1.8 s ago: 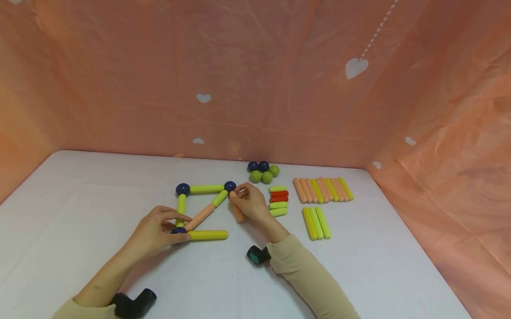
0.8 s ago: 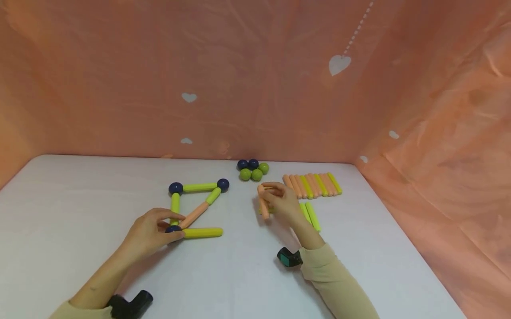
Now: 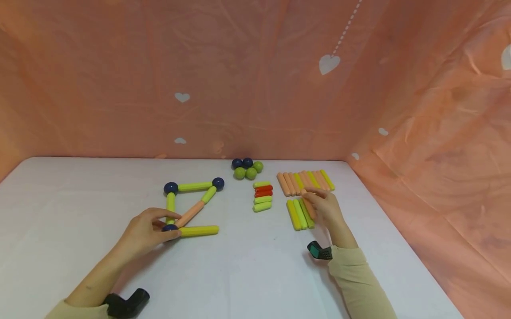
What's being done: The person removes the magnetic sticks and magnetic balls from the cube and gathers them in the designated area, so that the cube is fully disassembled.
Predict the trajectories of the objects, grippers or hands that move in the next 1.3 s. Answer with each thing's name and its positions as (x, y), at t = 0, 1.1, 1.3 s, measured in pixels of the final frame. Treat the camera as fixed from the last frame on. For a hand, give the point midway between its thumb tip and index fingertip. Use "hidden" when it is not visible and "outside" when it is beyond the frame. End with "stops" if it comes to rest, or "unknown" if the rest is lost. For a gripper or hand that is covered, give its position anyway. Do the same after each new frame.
right hand: (302, 191) (248, 199) unknown

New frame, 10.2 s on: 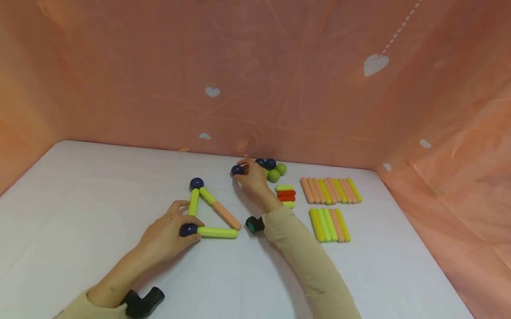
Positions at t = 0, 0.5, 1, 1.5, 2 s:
long peach magnetic stick: (227, 215) (227, 215) (225, 214) (237, 210) (278, 215)
right hand: (234, 171) (233, 179) (213, 209) (226, 206) (274, 198)

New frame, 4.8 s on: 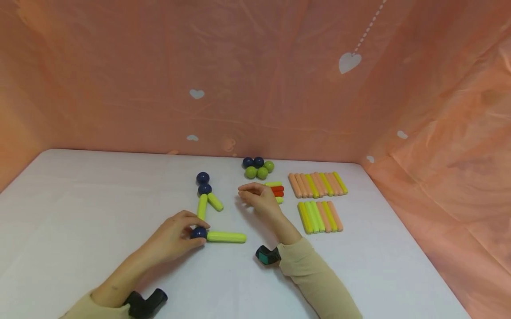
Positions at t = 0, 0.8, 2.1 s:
short lime magnetic stick: (216, 202) (215, 201) (265, 208)
right hand: (236, 191) (209, 199) (255, 209)

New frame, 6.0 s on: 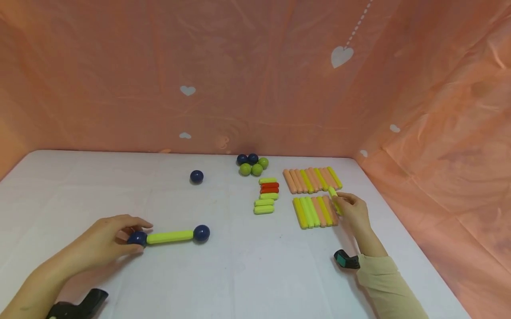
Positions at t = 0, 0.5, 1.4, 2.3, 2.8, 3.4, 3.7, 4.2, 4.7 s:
long lime magnetic stick: (170, 237) (183, 233) (208, 221) stops
dark blue magnetic ball: (201, 234) (212, 228) (234, 216) (235, 217) (235, 212) (230, 179) (222, 170) (218, 170) (217, 170)
dark blue magnetic ball: (138, 239) (151, 237) (180, 225) stops
left hand: (145, 240) (157, 238) (184, 228) stops
right hand: (332, 196) (332, 200) (258, 197) (223, 218) (221, 213) (223, 177) (217, 169) (213, 167) (220, 187)

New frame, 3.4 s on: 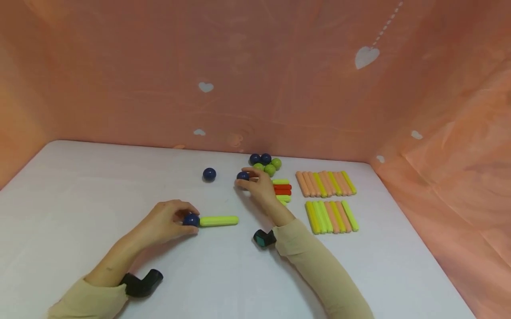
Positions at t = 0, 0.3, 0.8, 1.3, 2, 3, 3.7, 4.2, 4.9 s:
long lime magnetic stick: (219, 221) (219, 221) (219, 221) (220, 221) (224, 218) (249, 214) (290, 206) (315, 204) (351, 204)
dark blue magnetic ball: (243, 178) (235, 169) (231, 168) stops
right hand: (236, 176) (230, 168) (226, 166) (233, 186) (225, 218) (246, 212) (289, 206) (313, 202) (350, 204)

